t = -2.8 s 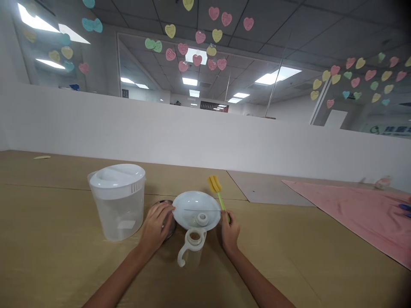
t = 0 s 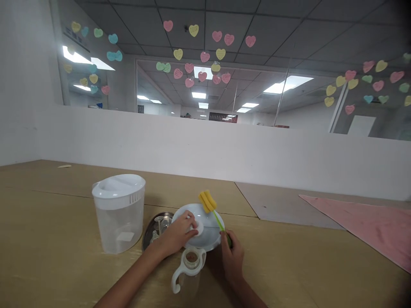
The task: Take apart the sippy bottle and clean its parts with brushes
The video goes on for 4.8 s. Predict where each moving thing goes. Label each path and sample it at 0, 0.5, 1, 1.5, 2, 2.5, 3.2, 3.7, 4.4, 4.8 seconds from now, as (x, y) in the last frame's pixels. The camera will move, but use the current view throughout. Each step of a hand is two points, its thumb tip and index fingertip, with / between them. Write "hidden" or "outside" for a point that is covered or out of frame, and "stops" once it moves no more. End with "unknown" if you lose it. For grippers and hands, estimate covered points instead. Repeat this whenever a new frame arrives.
yellow sponge brush with green handle: (215, 214) (212, 217) (213, 215) (212, 216) (212, 216) (213, 215) (216, 219) (199, 233) (204, 228) (233, 214)
clear sippy bottle with white handles: (191, 269) (191, 269) (191, 269) (191, 269) (191, 269) (191, 269) (174, 247) (163, 214) (174, 209) (174, 208)
white screw collar ring: (196, 227) (154, 230) (156, 234) (156, 236) (155, 239) stops
left hand: (195, 230)/(197, 231) (155, 233)/(154, 228) (157, 237)/(159, 227) (157, 237)/(159, 228) (154, 234)/(158, 232) (164, 248)/(167, 235) (184, 251)/(177, 232) (163, 218)/(178, 206) (180, 210)/(189, 204) (180, 211)/(180, 197)
right hand: (222, 233)/(220, 236) (221, 233)/(219, 235) (221, 233)/(219, 235) (221, 233)/(219, 236) (221, 234)/(218, 236) (221, 233)/(218, 237) (224, 239)/(221, 237) (216, 246)/(210, 240) (218, 242)/(215, 240) (237, 229)/(233, 232)

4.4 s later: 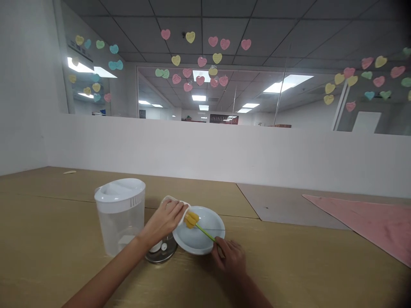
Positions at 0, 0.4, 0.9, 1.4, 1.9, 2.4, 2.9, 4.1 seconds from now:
yellow sponge brush with green handle: (202, 230) (231, 216) (221, 219) (219, 215) stops
clear sippy bottle with white handles: (173, 212) (173, 210) (197, 281) (194, 283) stops
thin wire straw brush: (213, 229) (213, 229) (213, 229) (213, 229) (213, 229) (202, 235) (199, 237) (197, 238)
left hand: (178, 213)/(188, 206) (179, 214)/(178, 200) (199, 293)/(202, 257) (180, 276)/(181, 241) (165, 233)/(164, 227) (166, 237)/(163, 237) (164, 239)/(163, 238) (169, 245)/(166, 239)
right hand: (217, 245)/(214, 243) (237, 231)/(233, 234) (228, 236)/(227, 228) (223, 237)/(223, 230) (225, 234)/(222, 232) (221, 237)/(219, 238) (219, 244)/(214, 246) (216, 250)/(210, 250)

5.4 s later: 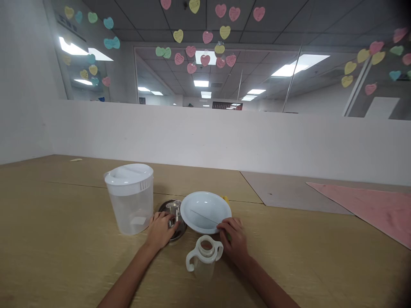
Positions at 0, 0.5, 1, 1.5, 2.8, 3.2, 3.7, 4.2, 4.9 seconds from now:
translucent straw with disc top: hidden hidden (164, 199) (193, 202) (198, 200) (196, 209) (197, 211) (192, 214) (192, 220)
thin wire straw brush: (205, 216) (205, 217) (206, 217) (206, 218) (206, 202) (206, 202) (207, 201) (204, 176) (200, 198)
left hand: (178, 220)/(176, 218) (177, 216)/(174, 217) (169, 208)/(168, 200) (187, 222)/(194, 208) (191, 218)/(199, 205) (191, 217)/(196, 216) (191, 221)/(198, 215) (192, 220)/(195, 221) (192, 221)/(195, 219)
right hand: (223, 228)/(218, 230) (224, 228)/(218, 230) (224, 228)/(218, 230) (224, 229)/(219, 230) (214, 200)/(209, 203) (199, 209)/(197, 211) (212, 200)/(206, 202) (211, 185)/(207, 175) (193, 194)/(195, 210)

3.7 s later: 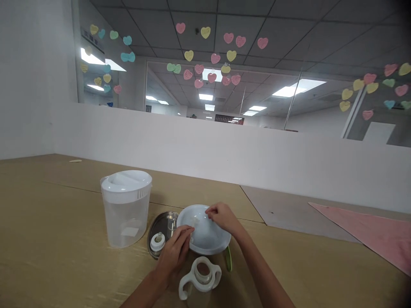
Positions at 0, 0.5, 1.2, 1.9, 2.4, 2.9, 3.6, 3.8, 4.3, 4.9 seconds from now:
translucent straw with disc top: (194, 226) (188, 229) (188, 236) (189, 235) (189, 238) (186, 236) (193, 235) (193, 237) (190, 236) (199, 235)
thin wire straw brush: (205, 216) (205, 189) (199, 212) (197, 216) hidden hidden hidden hidden hidden (208, 224)
left hand: (187, 238)/(195, 230) (188, 236)/(191, 237) (189, 237)/(192, 236) (191, 237)/(192, 236) (193, 238)/(195, 242) (192, 234)/(195, 242) (195, 235)/(199, 239) stops
right hand: (211, 215)/(204, 217) (212, 199)/(209, 189) (193, 208)/(193, 226) (191, 217)/(192, 228) (184, 223)/(196, 244) (188, 233)/(182, 228) (203, 209)/(218, 224) (200, 221)/(215, 236) (193, 222)/(197, 232) (212, 206)/(228, 226)

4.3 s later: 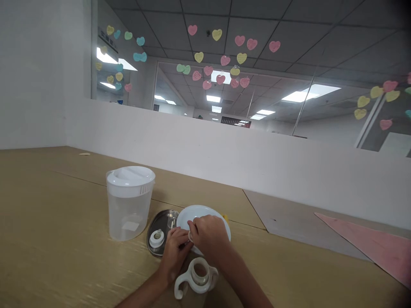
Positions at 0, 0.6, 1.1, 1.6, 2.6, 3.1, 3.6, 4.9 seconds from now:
white screw collar ring: (157, 239) (157, 239) (157, 239) (157, 239) (160, 231) (162, 228) (164, 230) (187, 230)
translucent straw with disc top: (189, 236) (198, 236) (195, 233) (198, 242) (202, 230) (206, 221) (205, 235) (197, 272)
thin wire straw brush: hidden (208, 225) (219, 202) (212, 224) (195, 230) stops
left hand: (194, 236)/(199, 243) (197, 237)/(200, 240) (190, 234)/(196, 233) (193, 244)/(197, 243) (160, 224)/(168, 215) (159, 232)/(169, 224) (161, 226)/(166, 226) (175, 238)/(179, 239)
right hand: (193, 221)/(197, 232) (213, 206)/(229, 229) (231, 196)/(241, 217) (228, 225)/(227, 221) (205, 234)/(204, 235) (204, 209)/(203, 216) (196, 220)/(199, 228) (181, 244)/(182, 213)

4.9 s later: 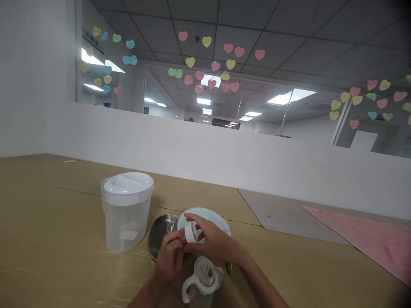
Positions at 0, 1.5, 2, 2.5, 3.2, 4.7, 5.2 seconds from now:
clear sippy bottle with white handles: (203, 284) (203, 284) (203, 284) (203, 284) (210, 275) (206, 273) (208, 277)
white screw collar ring: (191, 233) (189, 243) (177, 269) (197, 233) (213, 261) (210, 260) (211, 263)
clear silicone nipple: (184, 234) (189, 240) (178, 267) (198, 232) (213, 254) stops
left hand: (180, 242)/(184, 243) (185, 247)/(182, 229) unknown
right hand: (187, 248)/(184, 216) (189, 250)/(182, 237) (165, 281)/(164, 260) (188, 237)/(190, 224) (213, 269)/(217, 254) (213, 292)/(205, 283) (220, 275)/(224, 251)

